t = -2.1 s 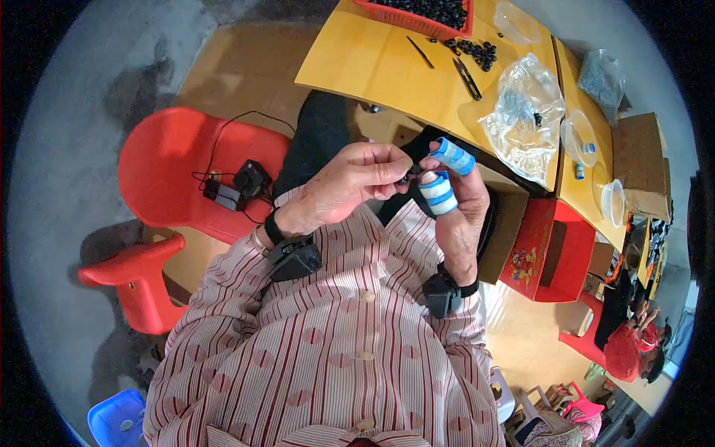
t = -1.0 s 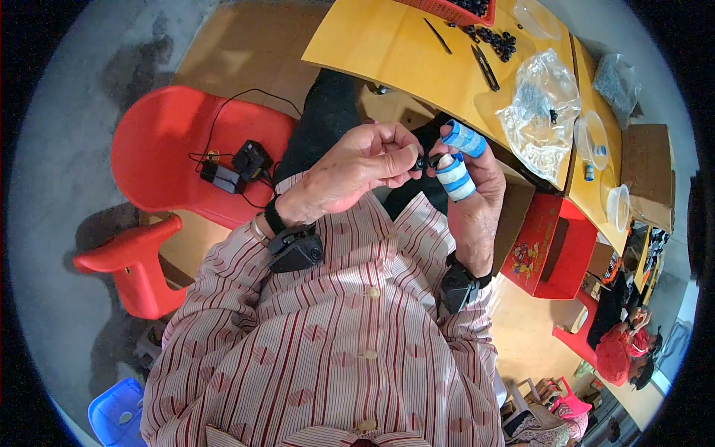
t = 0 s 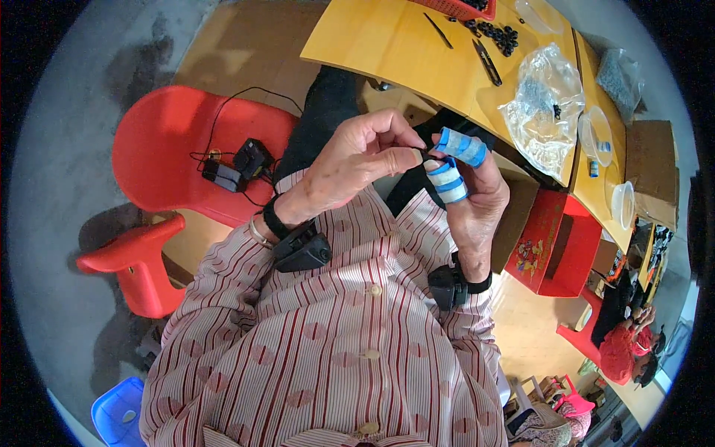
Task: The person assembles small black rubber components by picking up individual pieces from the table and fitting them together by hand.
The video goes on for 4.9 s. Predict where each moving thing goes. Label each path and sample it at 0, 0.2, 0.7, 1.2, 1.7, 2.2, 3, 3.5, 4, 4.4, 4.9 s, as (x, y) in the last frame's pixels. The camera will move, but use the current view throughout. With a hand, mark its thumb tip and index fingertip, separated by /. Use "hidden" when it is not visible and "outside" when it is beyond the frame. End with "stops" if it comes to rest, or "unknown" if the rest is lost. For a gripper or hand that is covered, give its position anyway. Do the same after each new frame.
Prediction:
small black rubber component: (426, 155) (423, 159) (421, 154) (409, 136) (403, 109) (398, 87) (412, 79) (403, 76) (411, 85) (419, 96) (420, 98)
thin black pointed tool: (438, 30) (438, 30) (438, 30) (438, 30) (438, 30) (438, 30) (431, 48) (450, 59) (445, 79) stops
left hand: (414, 159)/(417, 149) (411, 159)/(415, 150) (409, 161)/(418, 147) (400, 142)/(408, 128) (394, 110)/(400, 104) (392, 88)/(399, 86) (400, 74)/(413, 77) (388, 74)/(411, 74) (399, 80)/(413, 83) (407, 88)/(419, 92) (411, 87)/(423, 97)
right hand: (428, 167)/(440, 138) (426, 170)/(437, 141) (424, 166)/(443, 125) (408, 146)/(419, 113) (419, 109)/(422, 84) (438, 46)/(438, 33) (443, 67)/(437, 52) (457, 86)/(445, 65) (459, 115)/(446, 83) (460, 116)/(447, 85) (449, 116)/(443, 91)

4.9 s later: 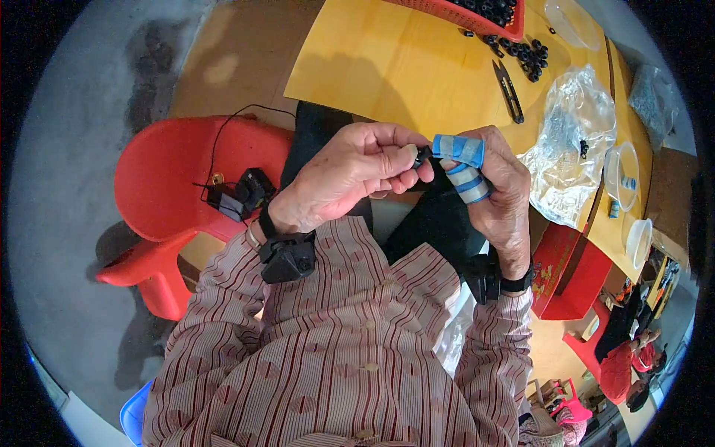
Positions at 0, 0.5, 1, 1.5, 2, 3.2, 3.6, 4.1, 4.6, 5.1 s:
small black rubber component: (420, 156) (424, 159) (422, 160) (421, 159) (418, 159) (407, 170) (409, 169) (411, 169) (412, 173) (406, 173)
left hand: (409, 147)/(426, 150) (414, 150)/(427, 150) (410, 152)/(427, 153) (406, 147)/(423, 154) (402, 149)/(410, 151) (404, 170)/(404, 165) (406, 173)/(412, 152) (415, 176)/(422, 162) (414, 183)/(417, 166) (408, 186)/(413, 168)
right hand: (454, 175)/(449, 149) (447, 174)/(449, 149) (438, 177)/(443, 155) (435, 172)/(438, 157) (429, 174)/(435, 159) (422, 187)/(426, 170) (424, 190)/(426, 170) (428, 185)/(433, 172) (434, 201)/(431, 177) (431, 199)/(427, 176)

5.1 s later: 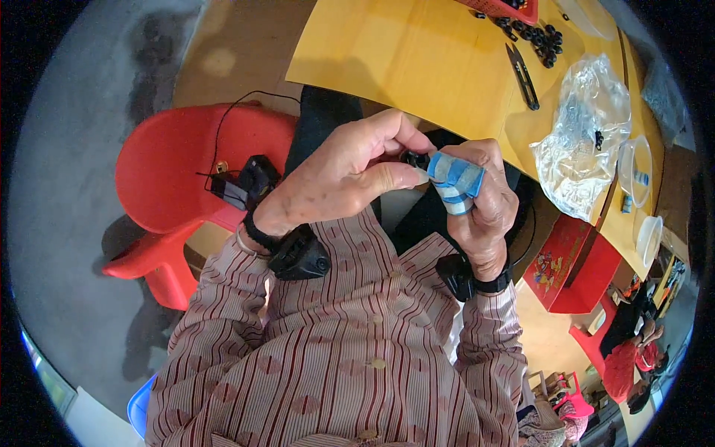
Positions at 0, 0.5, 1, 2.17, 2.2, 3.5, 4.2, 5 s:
small black rubber component: (416, 160) (423, 156) (426, 160) (433, 157) (434, 155) (421, 130) (436, 135) (457, 165)
thin black pointed tool: hidden hidden hidden hidden hidden (501, 149) (485, 80) (485, 80)
left hand: (417, 174)/(422, 154) (424, 171)/(419, 143) (420, 175)/(425, 145) (430, 167)/(451, 137) (430, 167)/(447, 138) (413, 132)/(418, 130) (426, 133)/(435, 134) (431, 160)/(455, 146)
right hand: (442, 188)/(437, 164) (440, 180)/(442, 160) (450, 193)/(446, 164) (462, 190)/(458, 170) (460, 185)/(455, 168) (478, 144)/(475, 112) (478, 114)/(482, 91) (465, 169)/(477, 143)

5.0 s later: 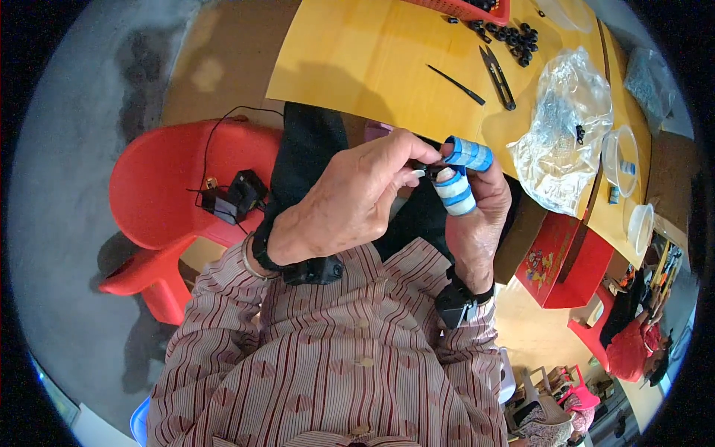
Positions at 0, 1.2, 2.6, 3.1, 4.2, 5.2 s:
small black rubber component: (430, 171) (424, 181) (408, 199) hidden hidden hidden
left hand: (405, 168)/(427, 153) (407, 180)/(419, 172) (396, 200)/(413, 193) (385, 206)/(396, 207) (394, 217)/(399, 217) (387, 205)/(406, 206)
right hand: (438, 174)/(449, 148) (429, 193)/(445, 168) (411, 227)/(426, 190) (397, 252)/(415, 195) (406, 252)/(419, 213) (401, 239)/(407, 188)

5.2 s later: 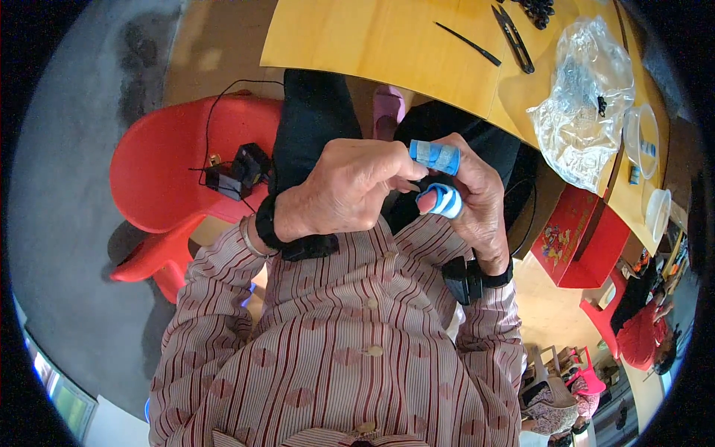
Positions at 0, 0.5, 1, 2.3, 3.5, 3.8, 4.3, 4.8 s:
left hand: (394, 173)/(415, 174) (397, 165)/(422, 167) (397, 167)/(421, 167) (377, 187)/(399, 192) (373, 203)/(384, 192) (377, 198)/(387, 190) (381, 204)/(388, 186) (370, 213)/(374, 190)
right hand: (410, 212)/(416, 154) (410, 193)/(418, 157) (412, 187)/(416, 155) (377, 224)/(392, 174) (403, 191)/(406, 178) (400, 187)/(402, 176) (403, 183)/(403, 174) (404, 179)/(402, 171)

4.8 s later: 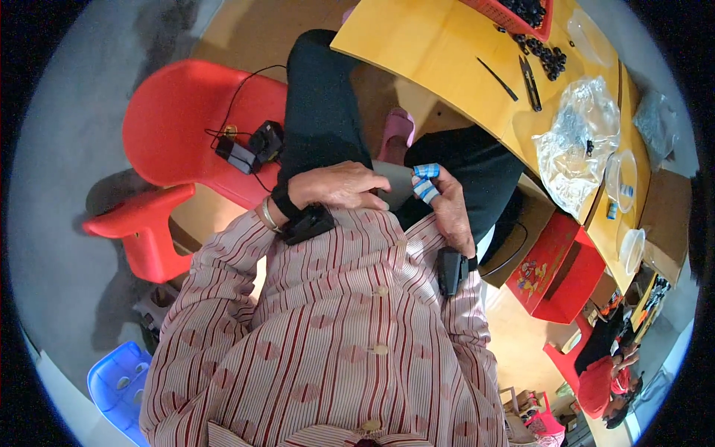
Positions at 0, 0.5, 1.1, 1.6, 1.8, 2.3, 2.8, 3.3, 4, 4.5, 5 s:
left hand: (380, 210)/(385, 190) (354, 142)/(361, 128) (473, 82)/(469, 81) (506, 54)/(519, 51) (505, 56)/(524, 55) (537, 83)/(540, 76) (513, 89)/(513, 83) (480, 93)/(478, 84) (481, 93)/(479, 84) (476, 93)/(479, 82) (475, 92)/(477, 84)
right hand: (416, 184)/(415, 176) (416, 186)/(412, 180) (408, 193)/(404, 178) (405, 193)/(400, 177) (405, 196)/(401, 176) (400, 191)/(395, 176) (405, 197)/(400, 174) (517, 184)/(528, 172) (543, 157)/(552, 139) (575, 168)/(582, 159) (584, 162)/(591, 155)

